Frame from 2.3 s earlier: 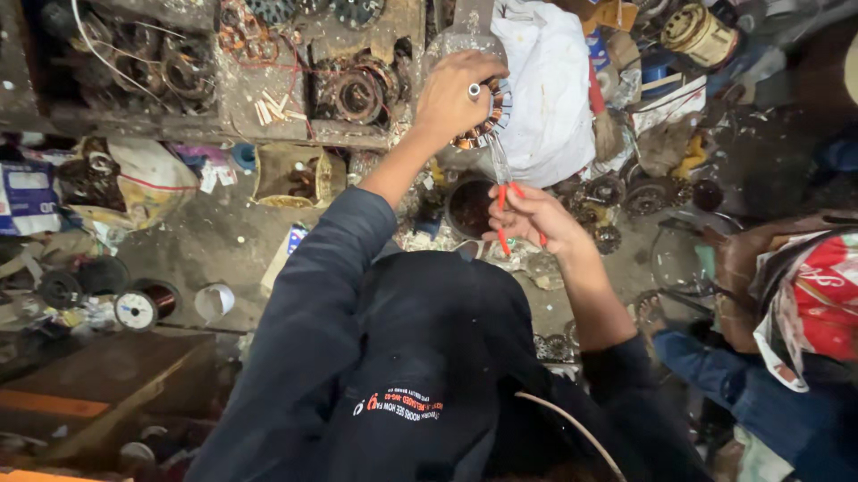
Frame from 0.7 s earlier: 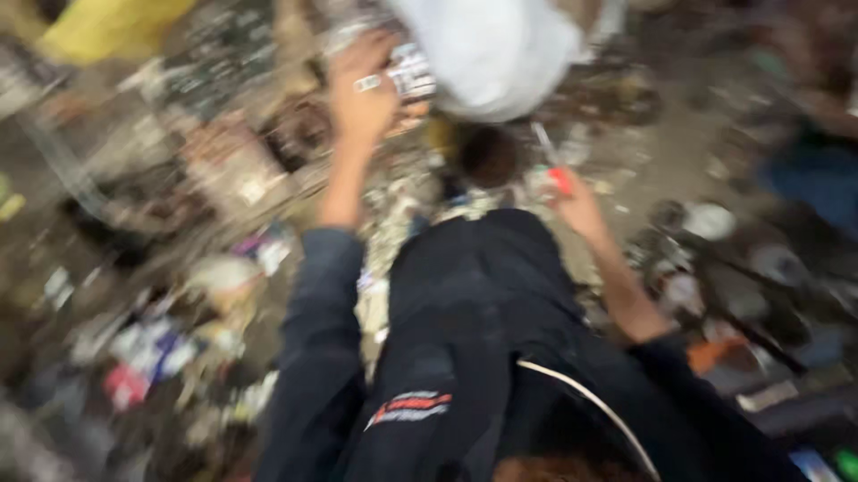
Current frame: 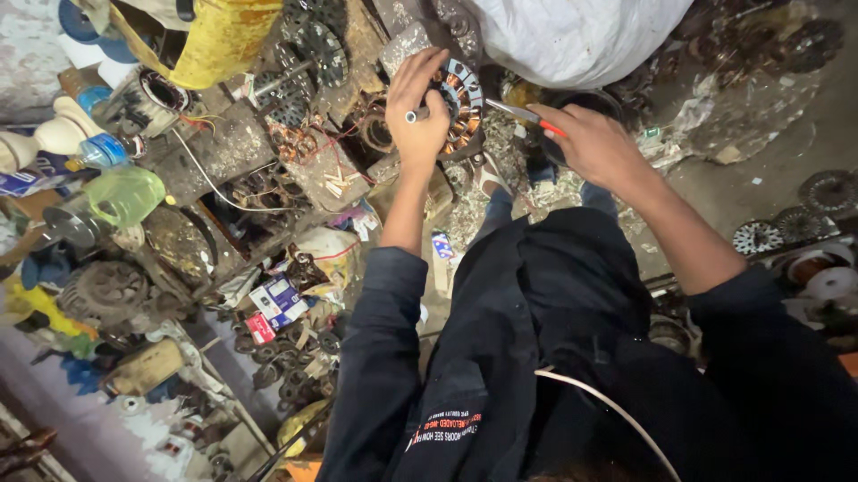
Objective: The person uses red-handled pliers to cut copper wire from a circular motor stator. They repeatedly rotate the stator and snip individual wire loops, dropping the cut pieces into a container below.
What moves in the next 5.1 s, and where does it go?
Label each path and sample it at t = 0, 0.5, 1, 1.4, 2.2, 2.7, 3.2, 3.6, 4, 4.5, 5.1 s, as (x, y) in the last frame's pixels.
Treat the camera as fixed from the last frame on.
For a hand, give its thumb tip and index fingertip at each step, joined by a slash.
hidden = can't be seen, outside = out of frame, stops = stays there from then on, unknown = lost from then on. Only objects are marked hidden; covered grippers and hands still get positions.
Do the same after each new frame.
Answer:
circular copper-wound motor stator: (446, 107) (451, 108) (445, 109) (441, 111) (444, 129) (460, 112) (453, 110) (456, 123) (449, 117) (460, 97) (457, 120)
red-handled pliers: (539, 122) (537, 112) (540, 119) (532, 108) (533, 130) (532, 126) (520, 113) (517, 134) (507, 136) (513, 145) (516, 146)
left hand: (427, 96)/(441, 55) (435, 97)/(445, 57) (429, 99)/(435, 60) (429, 107)/(434, 70) (430, 107)/(437, 70) (448, 111)/(454, 80) (440, 108)/(448, 73) (435, 111)/(450, 73) (435, 102)/(445, 67) (440, 87)/(452, 51) (434, 104)/(454, 68)
right hand: (548, 135)/(533, 104) (550, 121)/(534, 101) (556, 129)/(545, 110) (538, 121)/(543, 113) (524, 133)/(552, 139) (515, 144)/(532, 139) (509, 141)/(524, 132) (510, 142)/(517, 128) (509, 153)/(519, 147) (505, 146)/(518, 140) (511, 146)/(511, 126)

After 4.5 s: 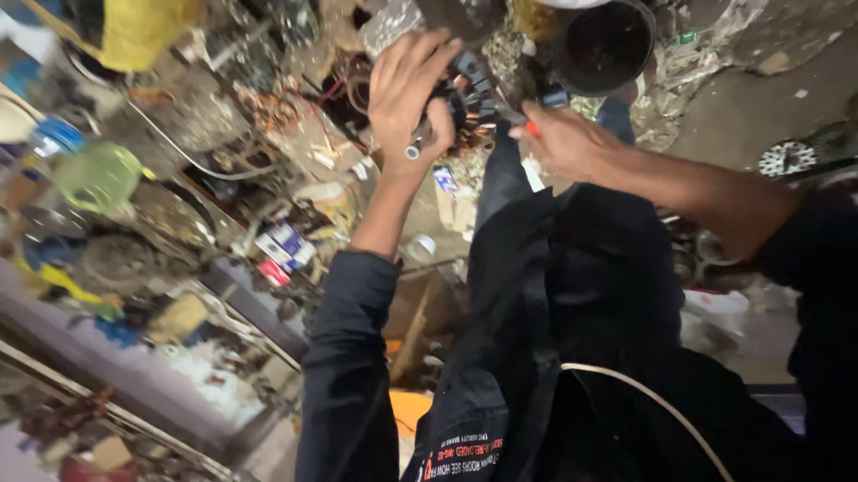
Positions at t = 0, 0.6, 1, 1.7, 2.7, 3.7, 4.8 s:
circular copper-wound motor stator: (460, 102) (459, 131) (450, 146) (442, 120) (453, 141) (432, 131) (434, 114)
red-handled pliers: (524, 123) (527, 118) (524, 117) (520, 115) hidden (516, 131) (527, 145)
left hand: (435, 90)/(446, 43) (429, 112)/(450, 70) (416, 106)/(437, 66) (425, 109)/(434, 65) (420, 121)/(432, 79) (415, 112)/(428, 67) (405, 106)/(392, 39)
right hand: (515, 127)/(529, 114) (521, 120)/(520, 95) (511, 74)/(499, 47) (511, 139)/(522, 134) (502, 89)/(507, 68) (507, 142)/(524, 149) (522, 164)/(533, 141)

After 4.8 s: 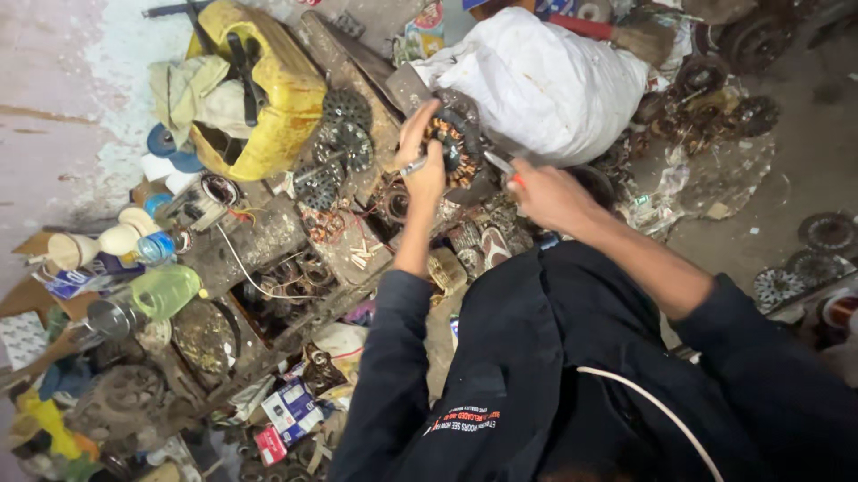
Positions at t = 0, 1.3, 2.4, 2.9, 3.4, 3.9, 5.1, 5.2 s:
circular copper-wound motor stator: (449, 147) (430, 154) (452, 170) (452, 173) (451, 172) (452, 177) stops
red-handled pliers: (512, 174) (507, 164) (544, 226) (513, 221) (520, 220) (515, 220) (540, 211) (525, 207)
left hand: (430, 144)/(426, 99) (406, 168)/(398, 147) (424, 182)/(419, 167) (423, 182)/(419, 164) (437, 134)/(437, 136) (434, 141)/(433, 141) (447, 135)/(441, 140) (447, 135)/(442, 141)
right hand: (510, 185)/(516, 174) (510, 174)/(496, 158) (545, 233)/(529, 217) (517, 229)/(502, 223) (520, 224)/(518, 235) (518, 228)/(512, 230) (529, 215)/(534, 211) (523, 209)/(524, 200)

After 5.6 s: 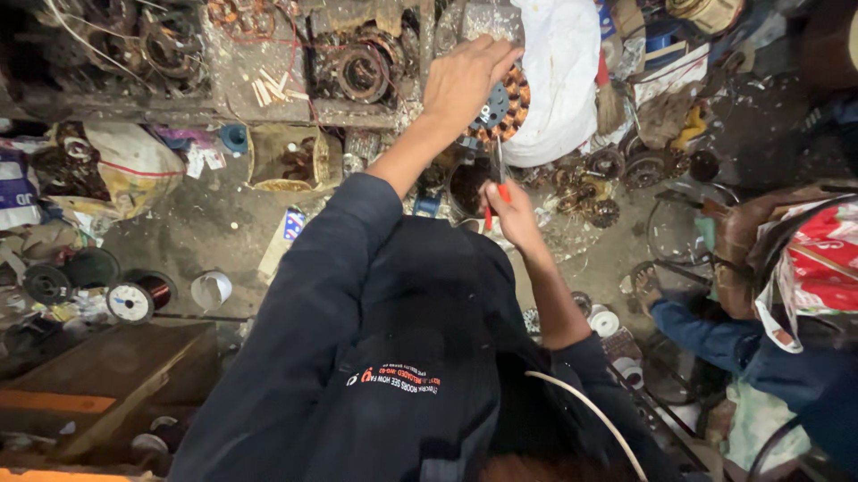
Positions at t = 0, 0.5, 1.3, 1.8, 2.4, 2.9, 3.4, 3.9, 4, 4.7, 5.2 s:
left hand: (518, 56)/(504, 53) (511, 51)/(501, 46) (513, 55)/(498, 55) (507, 51)/(492, 52) (504, 51)/(491, 47) (506, 49)/(494, 45) (507, 51)/(492, 50) (501, 57)/(487, 54) (496, 55)/(486, 49) stops
right hand: (488, 185)/(483, 194) (492, 196)/(487, 214) (489, 179)/(493, 205) (492, 172)/(498, 169) (472, 200)/(494, 185) (480, 209)/(489, 179) (483, 201)/(483, 204) (484, 189)/(481, 190) (490, 189)/(483, 194) (487, 188)/(480, 188) (498, 185)/(481, 185)

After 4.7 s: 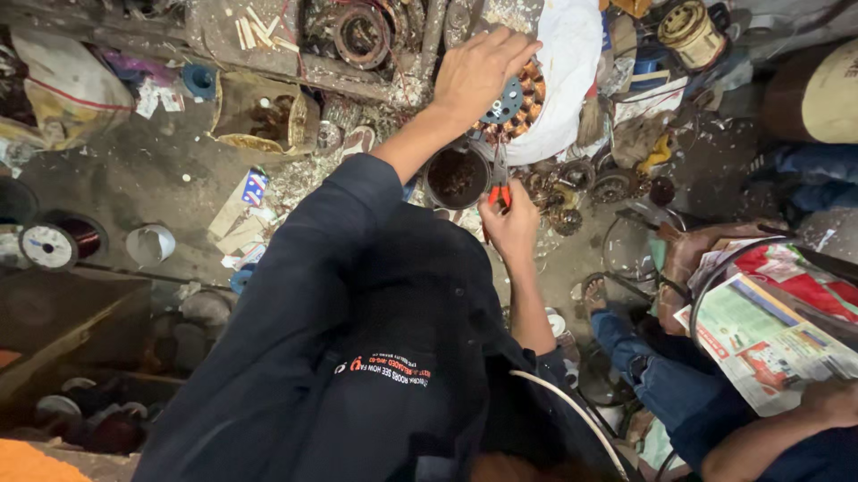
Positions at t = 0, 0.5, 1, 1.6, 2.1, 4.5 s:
red-handled pliers: (500, 185) (499, 188) (504, 187) (508, 193) (529, 256) (515, 183)
right hand: (487, 189)/(478, 187) (500, 188)/(482, 186) (493, 189)/(497, 190) (491, 192)/(492, 193) (518, 257)/(521, 257) (499, 167)/(507, 163)

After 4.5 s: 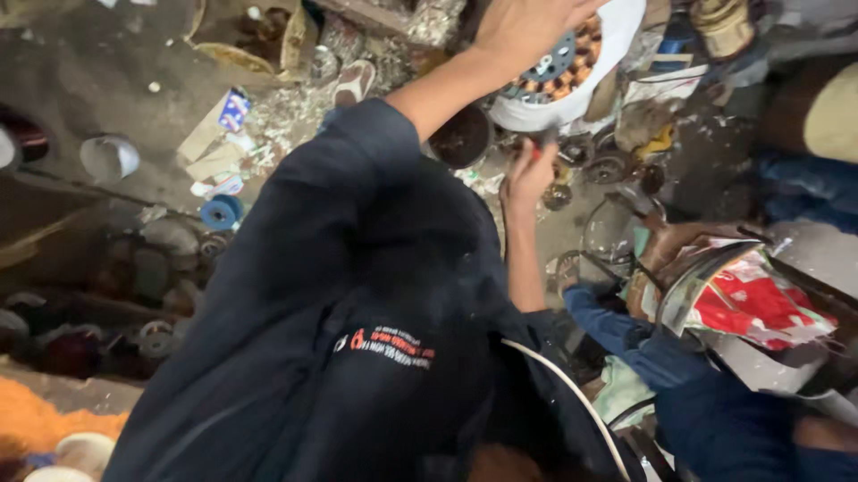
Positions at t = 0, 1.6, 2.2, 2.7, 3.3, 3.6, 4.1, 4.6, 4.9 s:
circular copper-wound motor stator: hidden (543, 53) (554, 27) (557, 23) (608, 41) (619, 53) (593, 67) (576, 64) (574, 64)
red-handled pliers: (539, 150) (515, 142) (571, 187) (539, 116) (565, 206) (563, 217) (551, 213) (545, 194) (551, 166)
right hand: (525, 131)/(533, 127) (504, 144)/(508, 143) (560, 172)/(570, 158) (532, 127)/(534, 129) (558, 201)/(554, 199) (557, 211)/(554, 207) (543, 209)/(544, 203) (544, 201)/(536, 179) (557, 176)/(535, 151)

